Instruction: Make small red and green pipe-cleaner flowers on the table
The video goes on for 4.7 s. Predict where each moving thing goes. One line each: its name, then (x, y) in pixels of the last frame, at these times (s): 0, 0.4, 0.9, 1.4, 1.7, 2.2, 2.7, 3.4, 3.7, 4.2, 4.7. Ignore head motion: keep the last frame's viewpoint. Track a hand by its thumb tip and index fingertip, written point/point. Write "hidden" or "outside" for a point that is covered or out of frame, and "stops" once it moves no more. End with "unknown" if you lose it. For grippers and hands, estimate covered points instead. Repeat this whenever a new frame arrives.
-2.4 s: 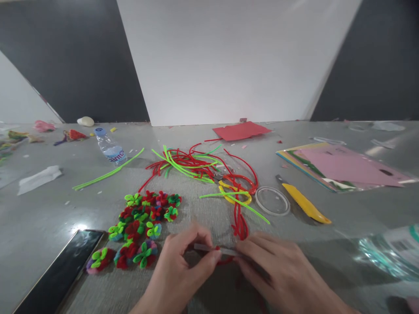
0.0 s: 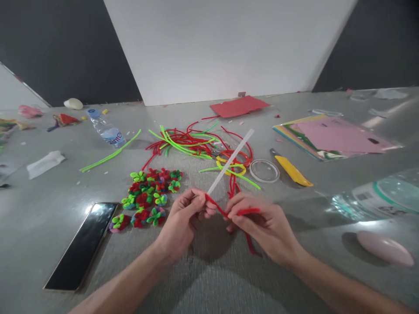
translucent plastic stick: (228, 165) (299, 247) (274, 199) (257, 167) (289, 220) (270, 243) (270, 202) (306, 264) (281, 228) (255, 189) (285, 231)
red pipe cleaner: (224, 214) (231, 218) (235, 222) (223, 212) (232, 215) (230, 222) (224, 218) (236, 240) (227, 234) (220, 210) (224, 222)
left hand: (209, 195)/(204, 201) (225, 228)/(218, 233) (218, 221)/(230, 223) (212, 202)/(216, 209) (226, 230)/(225, 233) (211, 222)/(224, 226) (216, 217)/(222, 218) (232, 245)/(232, 250) (219, 231)/(222, 240) (209, 211)/(216, 209) (214, 221)/(222, 224)
right hand: (233, 214)/(231, 221) (232, 205)/(235, 215) (234, 222)/(235, 236) (229, 212)/(229, 220) (231, 206)/(234, 214) (236, 220)/(241, 230) (230, 221)/(237, 242) (236, 211)/(247, 234) (231, 230)/(239, 248) (235, 228)/(217, 232) (232, 218)/(233, 239)

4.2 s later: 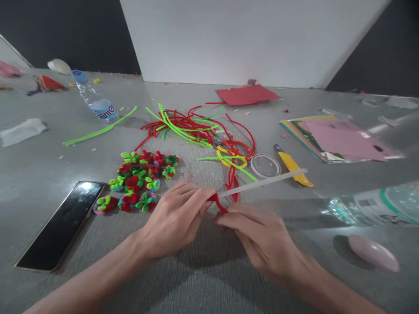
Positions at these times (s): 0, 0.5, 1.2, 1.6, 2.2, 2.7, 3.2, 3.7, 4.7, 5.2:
translucent plastic stick: (259, 184) (288, 232) (264, 211) (261, 205) (274, 245) (277, 248) (252, 221) (235, 201) hidden hidden
red pipe cleaner: (218, 202) (222, 215) (222, 206) (219, 206) (226, 224) (229, 224) (226, 213) (219, 203) (278, 104) (250, 105)
left hand: (206, 202)/(214, 200) (210, 213)/(219, 217) (209, 208)/(213, 214) (210, 208)/(216, 209) (215, 222)/(221, 228) (220, 226)/(220, 228) (216, 218)/(226, 214) (211, 207)/(222, 203) (263, 93)/(262, 120) (242, 106)/(242, 115)
right hand: (232, 222)/(213, 225) (231, 212)/(229, 234) (222, 216)/(223, 210) (225, 210)/(226, 200) (226, 218)/(233, 212) (239, 222)/(237, 230) (237, 217)/(236, 228) (231, 209)/(224, 216) (302, 77)/(289, 109) (266, 98)/(252, 115)

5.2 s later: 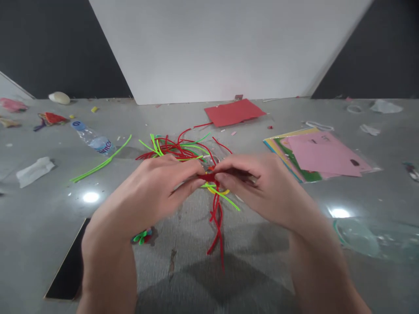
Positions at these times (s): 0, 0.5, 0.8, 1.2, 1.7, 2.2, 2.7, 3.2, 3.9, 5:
red pipe cleaner: (209, 177) (204, 180) (200, 175) (212, 167) (212, 166) (209, 166) (206, 168) (211, 173) (213, 172) (218, 174)
left hand: (201, 182)/(205, 181) (193, 180)/(190, 187) (193, 171)/(176, 187) (200, 170)/(206, 169) (204, 167)/(201, 176) (203, 166)/(198, 178) (204, 171)/(210, 170) (208, 175)/(210, 176) (206, 174)/(201, 179) (211, 172)/(196, 188)
right hand: (218, 176)/(212, 183) (209, 182)/(208, 184) (206, 177)/(205, 179) (223, 170)/(226, 182) (220, 167)/(217, 175) (217, 172)/(215, 173) (220, 169)/(219, 177) (221, 177)/(227, 189) (220, 173)/(224, 182) (222, 173)/(229, 185)

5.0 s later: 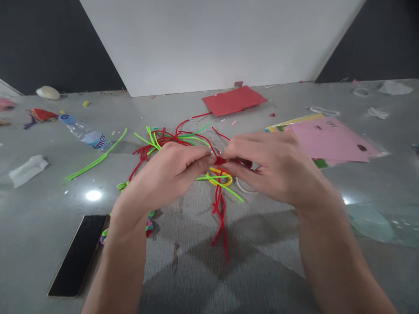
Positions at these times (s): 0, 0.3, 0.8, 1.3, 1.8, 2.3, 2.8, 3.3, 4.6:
translucent plastic stick: hidden (254, 164) (226, 159) (221, 155) (187, 110) (196, 133) (203, 128) (209, 123) (249, 90)
red pipe cleaner: (220, 161) (220, 160) (209, 159) (200, 156) hidden hidden hidden hidden (179, 139)
short green pipe cleaner: (211, 178) (211, 178) (211, 178) (211, 178) (211, 178) (204, 181) (230, 170) (243, 144) (191, 138)
short green pipe cleaner: (227, 188) (227, 188) (227, 188) (227, 188) (227, 188) (227, 188) (223, 177) (227, 195) (227, 195)
left hand: (212, 159)/(197, 178) (209, 159)/(199, 178) (205, 161)/(206, 164) (200, 156)/(197, 163) (169, 134)/(173, 139) (175, 145)/(181, 148) (176, 145)/(182, 150) (178, 144)/(180, 154) (196, 144)/(186, 141)
right hand: (225, 160)/(233, 172) (229, 158)/(234, 169) (228, 160)/(228, 165) (228, 158)/(225, 156) (228, 187)/(224, 190) (227, 186)/(228, 187) (248, 171)/(249, 179) (256, 146)/(269, 161) (227, 148)/(224, 156)

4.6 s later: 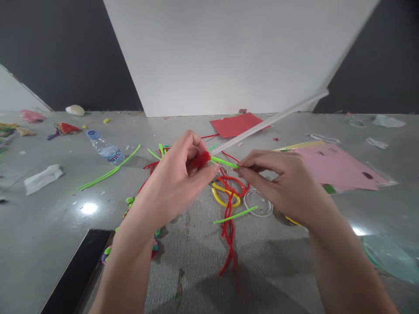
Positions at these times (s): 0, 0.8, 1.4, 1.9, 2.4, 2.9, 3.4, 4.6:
translucent plastic stick: (263, 125) (249, 127) (261, 128) (289, 178) (254, 209) (273, 206) (302, 203) (322, 158)
red pipe cleaner: (200, 160) (200, 160) (203, 160) (215, 175) (216, 189) (206, 173) (215, 184) (216, 164)
short green pipe cleaner: (229, 164) (231, 162) (233, 162) (240, 171) (243, 181) (234, 172) (252, 187) (255, 164)
left hand: (215, 165)/(206, 162) (216, 163)/(205, 159) (215, 161)/(210, 162) (226, 177)/(224, 181) (218, 193)/(219, 197) (215, 174)/(219, 176) (224, 188)/(225, 192) (230, 166)/(238, 164)
right hand: (240, 170)/(238, 177) (240, 168)/(238, 176) (241, 168)/(235, 175) (240, 171)/(238, 180) (239, 175)/(243, 187) (234, 178)/(235, 191) (229, 185)/(232, 195) (243, 171)/(242, 178)

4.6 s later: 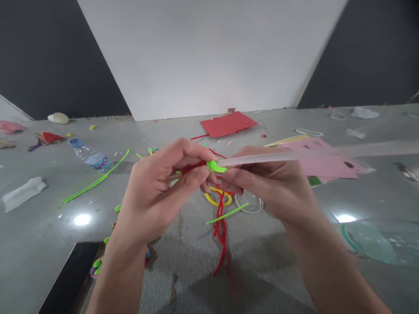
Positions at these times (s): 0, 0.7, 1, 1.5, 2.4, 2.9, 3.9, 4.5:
translucent plastic stick: (288, 155) (277, 150) (272, 149) (266, 146) (266, 142) (266, 139) hidden hidden
red pipe cleaner: (194, 167) (197, 200) (196, 180) (193, 179) (188, 177) hidden hidden hidden
short green pipe cleaner: (216, 167) (214, 204) (208, 180) (206, 164) (205, 176) (211, 159) (212, 184) (214, 182)
left hand: (208, 167)/(215, 165) (202, 204)/(202, 210) (193, 182)/(203, 193) (198, 165)/(205, 165) (190, 179)/(205, 185) (201, 160)/(214, 152) (199, 182)/(209, 188) (203, 181)/(210, 182)
right hand: (221, 172)/(221, 178) (220, 196)/(221, 205) (218, 180)/(213, 189) (215, 175)/(211, 181) (220, 180)/(219, 190) (219, 168)/(217, 176) (218, 179)/(217, 188) (218, 185)/(219, 185)

